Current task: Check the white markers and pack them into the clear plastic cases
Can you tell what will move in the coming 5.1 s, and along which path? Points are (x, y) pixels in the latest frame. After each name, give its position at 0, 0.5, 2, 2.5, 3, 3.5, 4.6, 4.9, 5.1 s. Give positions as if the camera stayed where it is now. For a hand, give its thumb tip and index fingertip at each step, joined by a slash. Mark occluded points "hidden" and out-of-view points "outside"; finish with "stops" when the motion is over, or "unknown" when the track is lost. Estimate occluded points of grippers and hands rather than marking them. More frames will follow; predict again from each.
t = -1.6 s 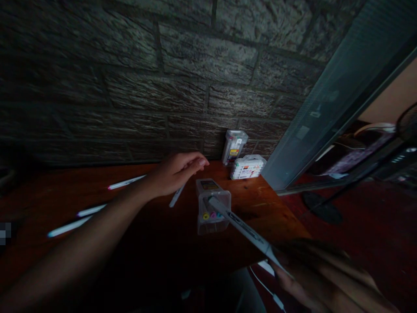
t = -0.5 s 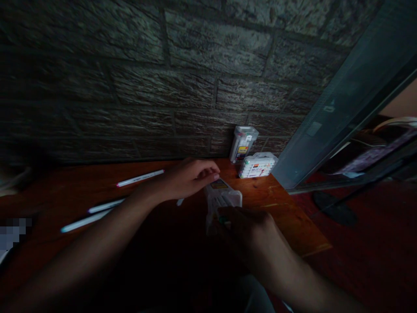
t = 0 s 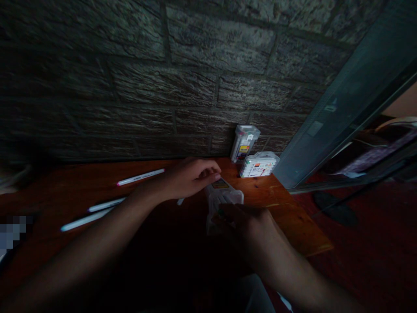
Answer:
white marker with magenta ends: (141, 177) hidden (231, 167) (220, 168) (216, 177) (212, 171) (214, 176) (214, 172) (213, 170)
left hand: (222, 176)/(223, 178) (203, 157)/(204, 158) (207, 170)/(206, 163) (194, 173)/(196, 164) (199, 179)/(196, 177) (188, 170)/(193, 164) (198, 178)/(196, 175) (190, 169)/(195, 166) (186, 168)/(193, 164)
right hand: (226, 219)/(219, 221) (239, 188)/(237, 192) (242, 159)/(237, 159) (236, 165)/(231, 157) (225, 175)/(228, 168) (233, 161)/(227, 161) (226, 171)/(226, 169) (233, 161)/(225, 161) (236, 159)/(226, 159)

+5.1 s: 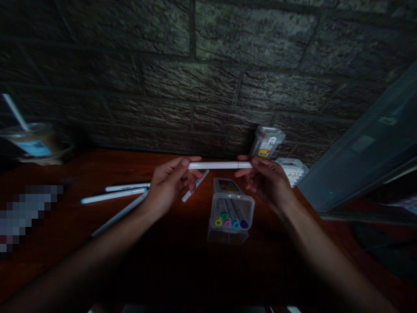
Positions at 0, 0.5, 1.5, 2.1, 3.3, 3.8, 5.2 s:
white marker with magenta ends: (220, 165) (220, 169) (218, 162) (222, 171) (217, 164) (218, 175) (220, 169)
left hand: (192, 160)/(201, 158) (204, 171)/(204, 166) (191, 158)/(198, 156) (204, 173)/(204, 168) (196, 164)/(198, 158) (207, 175)/(200, 176) (204, 174)/(203, 170)
right hand: (250, 159)/(238, 158) (240, 168)/(237, 163) (249, 160)/(241, 156) (237, 170)/(239, 167) (245, 161)/(239, 159) (232, 175)/(236, 171) (237, 169)/(239, 166)

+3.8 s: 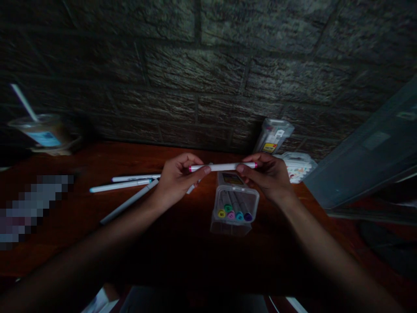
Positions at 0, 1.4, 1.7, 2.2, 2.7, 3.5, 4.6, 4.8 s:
white marker with magenta ends: (223, 167) (224, 161) (224, 165) (225, 159) (225, 158) (224, 159) (226, 156) (231, 156)
left hand: (211, 167)/(204, 168) (209, 166)/(207, 161) (209, 168)/(207, 164) (202, 157)/(206, 154) (201, 158)/(206, 153) (205, 160)/(206, 156) (212, 162)/(214, 152) (223, 163)/(223, 151)
right hand: (237, 167)/(242, 163) (243, 161)/(245, 158) (240, 164)/(244, 163) (250, 154)/(245, 153) (251, 154)/(245, 151) (247, 156)/(244, 155) (244, 160)/(244, 152) (244, 161)/(244, 152)

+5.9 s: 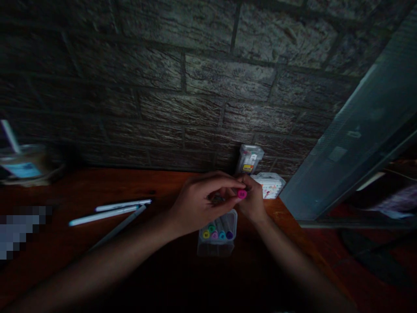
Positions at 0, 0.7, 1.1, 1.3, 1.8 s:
white marker with magenta ends: (241, 191) (218, 170) (194, 160) (187, 161) (211, 168)
left hand: (239, 198)/(246, 190) (200, 173)/(205, 165) (198, 162)/(201, 161) (196, 163)/(200, 157) (203, 174)/(207, 171)
right hand: (226, 187)/(232, 189) (227, 177)/(236, 169) (189, 178)/(191, 161) (224, 160)/(223, 129) (221, 174)/(212, 168)

